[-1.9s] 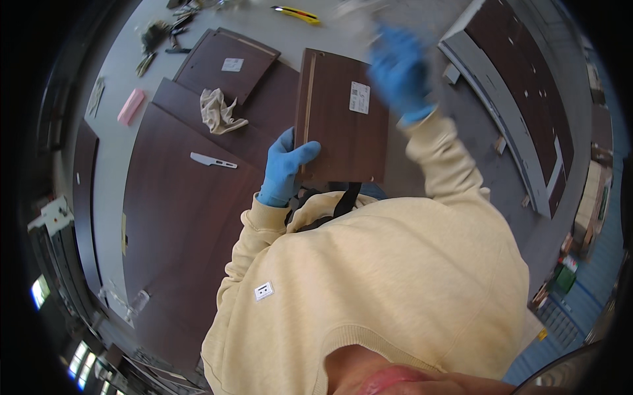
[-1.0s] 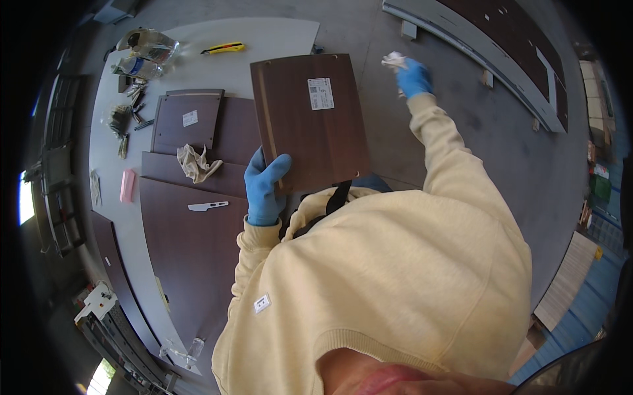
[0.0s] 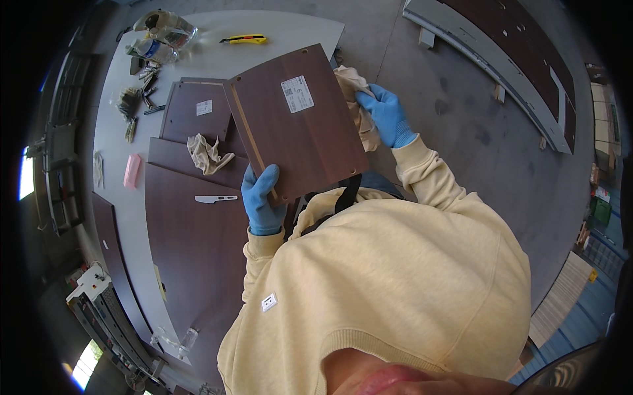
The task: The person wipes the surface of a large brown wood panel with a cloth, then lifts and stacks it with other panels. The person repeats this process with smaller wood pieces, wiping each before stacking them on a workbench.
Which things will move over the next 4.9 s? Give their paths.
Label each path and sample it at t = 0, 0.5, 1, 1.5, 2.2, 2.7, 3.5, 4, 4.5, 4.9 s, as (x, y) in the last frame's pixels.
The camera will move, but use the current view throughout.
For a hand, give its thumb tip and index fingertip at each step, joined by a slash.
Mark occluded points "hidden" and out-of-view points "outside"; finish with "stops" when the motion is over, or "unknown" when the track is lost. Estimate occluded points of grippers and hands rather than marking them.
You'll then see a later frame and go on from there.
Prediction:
small brown wood panel with a groove and label: (297, 122) (290, 130) (270, 112) (268, 116) (237, 126) (239, 125) (240, 121) (262, 108) (274, 125) (283, 143)
off-white wiping cloth: (356, 103) (336, 90) (252, 146) (214, 134) (341, 85) (307, 65) (323, 118) (334, 136) (354, 93) (311, 96)
left hand: (271, 171)/(273, 150) (243, 153)/(256, 138) (249, 150)/(247, 132) (237, 149)/(243, 135) (211, 161)/(212, 153) (214, 159)/(217, 147) (216, 154)/(218, 148) (239, 170)/(195, 175) (259, 156)/(255, 127) (268, 165)/(268, 138)
right hand: (360, 91)/(353, 91) (317, 106)/(304, 92) (294, 142)/(271, 132) (255, 125)/(233, 117) (346, 93)/(344, 88) (317, 87)/(304, 70) (324, 98)/(316, 96) (297, 98)/(292, 96) (341, 70)/(337, 71) (330, 101)/(327, 96)

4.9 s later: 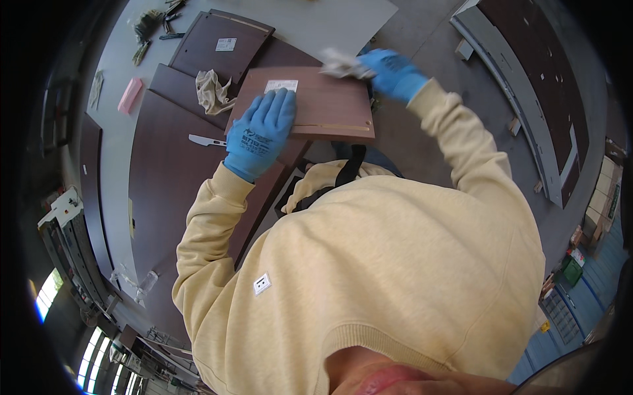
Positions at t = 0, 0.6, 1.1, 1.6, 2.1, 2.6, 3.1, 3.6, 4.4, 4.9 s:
small brown wood panel with a groove and label: (305, 103) (309, 73) (317, 115) (298, 93) (292, 98) (277, 83) (261, 97) (262, 90) (241, 85) (236, 98)
off-white wiping cloth: (343, 65) (256, 127) (279, 24) (388, 0) (379, 42) (360, 98) (365, 41) (366, 55) (386, 40) (370, 21)
left hand: (280, 121)/(290, 93) (286, 121)/(285, 104) (286, 130)/(293, 110) (284, 120)/(284, 102) (274, 128)/(277, 109) (244, 114)/(253, 96) (218, 125)/(221, 113) (240, 128)/(233, 116) (208, 120)/(210, 110) (207, 132)/(208, 125)
right hand: (362, 76)/(359, 70) (288, 110)/(262, 103) (312, 44)/(292, 35) (396, 11)/outside (387, 38)/(388, 32) (339, 72)/(328, 67) (368, 28)/(359, 33) (363, 49)/(358, 46) (387, 45)/(386, 40) (380, 17)/(374, 19)

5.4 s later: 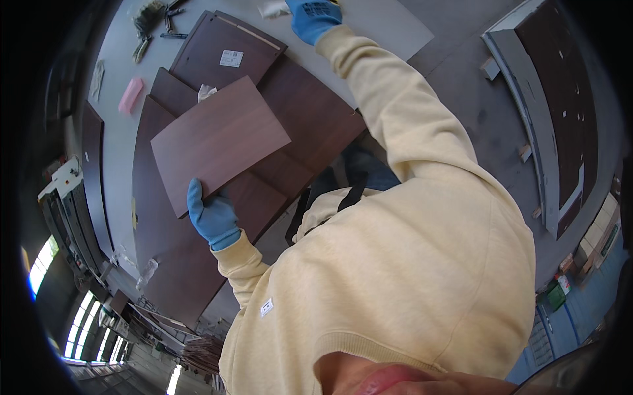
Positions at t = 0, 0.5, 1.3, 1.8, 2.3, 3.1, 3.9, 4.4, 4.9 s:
small brown wood panel with a groove and label: (218, 143) (228, 139) (241, 133) (247, 131) (380, 155) (551, 230) (568, 243) (572, 243) (569, 234)
off-white wiping cloth: (275, 10) (344, 80) (427, 19) (350, 34) (373, 53) (373, 53) hidden hidden hidden
left hand: (192, 186)/(190, 176) (202, 178)/(199, 170) (212, 169)/(210, 156) (208, 173)/(207, 158) (299, 144)/(323, 122) (550, 224)/(546, 222) (572, 239)/(570, 237) (578, 232)/(575, 231) (574, 228)/(572, 226)
right hand: (298, 9)/(292, 9) (355, 94)/(352, 92) (423, 32)/(426, 34) (351, 59)/(351, 34) (403, 195)/(416, 180) (538, 254)/(537, 239) (557, 258)/(556, 251) (569, 255)/(567, 250) (569, 240)/(566, 238)

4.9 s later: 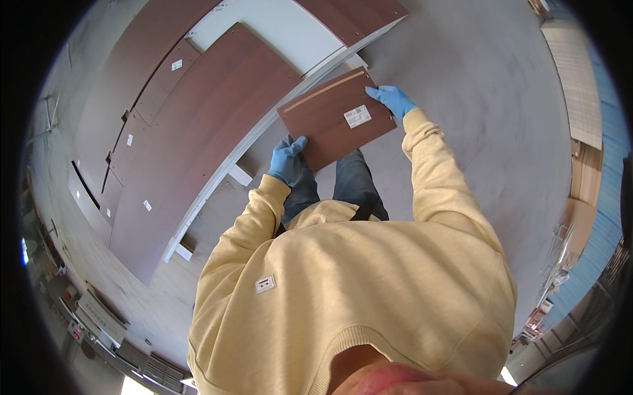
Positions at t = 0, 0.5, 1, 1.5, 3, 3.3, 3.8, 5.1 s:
small brown wood panel with a groove and label: (337, 118) (335, 84) (323, 71) (314, 59) (263, 9) (248, 4) stops
left hand: (302, 137)/(304, 128) (312, 97)/(310, 96) (303, 82)/(300, 82) (295, 73)/(294, 73) (240, 21)/(239, 22) (226, 17)/(227, 18) (223, 14)/(221, 16) (230, 32)/(214, 35)
right hand: (366, 90)/(366, 94) (358, 71)/(359, 69) (348, 59)/(347, 59) (339, 47)/(338, 46) outside outside outside (272, 1)/outside

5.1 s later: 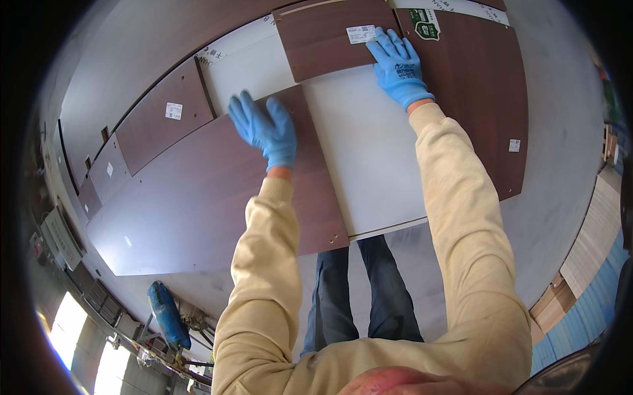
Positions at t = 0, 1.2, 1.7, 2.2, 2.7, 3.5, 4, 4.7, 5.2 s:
small brown wood panel with a groove and label: (336, 36) (315, 40) (281, 52) (260, 59) (252, 63) (250, 64) (249, 62) (243, 69) (243, 69)
right hand: (379, 59)/(369, 41) (326, 54)/(332, 23) (276, 72)/(278, 41) (254, 80)/(255, 50) (246, 84)/(248, 53) (282, 60)/(304, 33) (280, 60)/(299, 38) (373, 99)/(378, 88) (367, 300)/(369, 291)

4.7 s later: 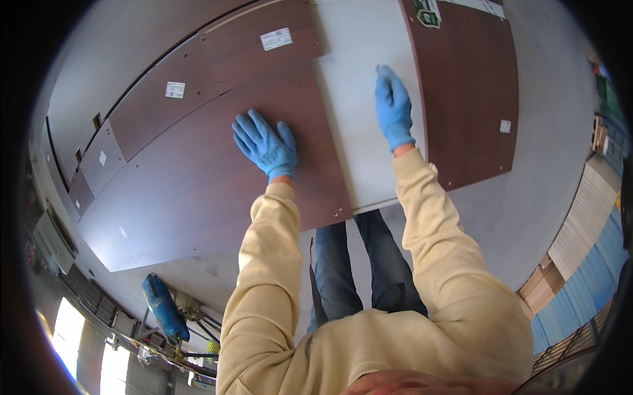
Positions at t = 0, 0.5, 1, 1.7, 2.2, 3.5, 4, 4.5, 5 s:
left hand: (282, 122)/(251, 109) (293, 130)/(258, 116) (336, 301)/(333, 295) (324, 333)/(329, 327) (295, 340)/(298, 335) (264, 352)/(265, 350) (283, 365)/(284, 362) (288, 380)/(289, 378) (302, 392)/(301, 390)
right hand: (378, 78)/(382, 68) (370, 272)/(372, 263) (384, 286)/(376, 283) (298, 340)/(297, 330) (245, 344)/(245, 338) (228, 366)/(228, 363) (252, 373)/(251, 370) (271, 376)/(270, 373) (295, 383)/(295, 381)

